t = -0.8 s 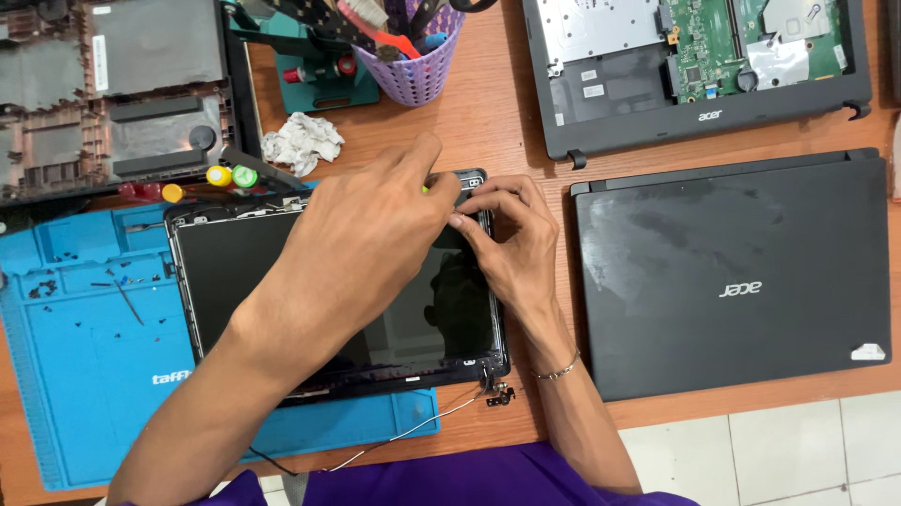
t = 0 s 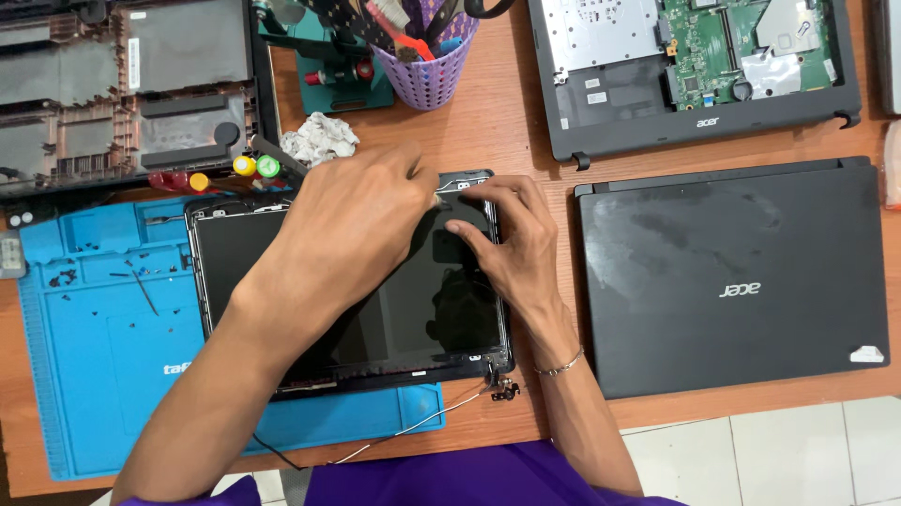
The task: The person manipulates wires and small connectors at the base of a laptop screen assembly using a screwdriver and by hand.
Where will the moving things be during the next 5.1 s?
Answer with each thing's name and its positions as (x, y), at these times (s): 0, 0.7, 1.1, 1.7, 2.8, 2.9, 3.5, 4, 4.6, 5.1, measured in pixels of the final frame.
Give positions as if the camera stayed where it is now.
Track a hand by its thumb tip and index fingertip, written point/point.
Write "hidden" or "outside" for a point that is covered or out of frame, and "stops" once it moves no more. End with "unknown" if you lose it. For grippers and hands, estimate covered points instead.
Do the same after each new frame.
left hand: (411, 196)/(408, 192) (426, 160)/(425, 156) (435, 159)/(431, 153) (435, 161)/(431, 155) (439, 181)/(442, 171) (439, 182)/(442, 169) (439, 165)/(436, 161) (448, 171)/(449, 155) (442, 176)/(445, 155) (423, 175)/(434, 158)
right hand: (453, 224)/(471, 195) (467, 201)/(487, 165) (464, 202)/(483, 165) (465, 203)/(478, 169) (468, 196)/(474, 189) (468, 195)/(473, 189) (465, 200)/(484, 165) (464, 199)/(482, 166) stops

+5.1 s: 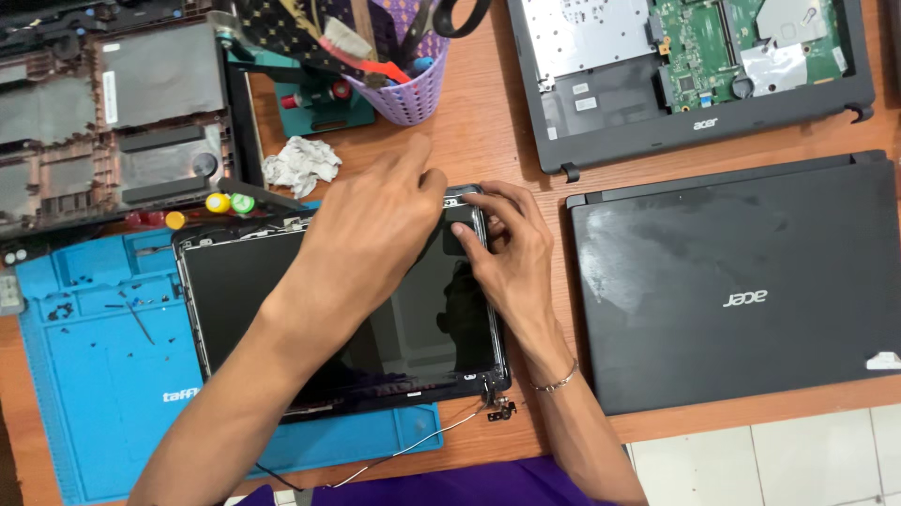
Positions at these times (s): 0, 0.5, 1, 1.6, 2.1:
lime-green precision screwdriver: hidden (258, 340) (142, 413) (124, 415) (101, 403)
left hand: (406, 210)/(415, 194) (247, 357)/(234, 340) (126, 430)/(125, 417) (113, 430)/(114, 418) (99, 419)/(94, 408)
right hand: (456, 229)/(467, 196) (430, 258)/(438, 211) (272, 345)/(266, 309) (159, 383)/(151, 371) (156, 362)/(139, 349)

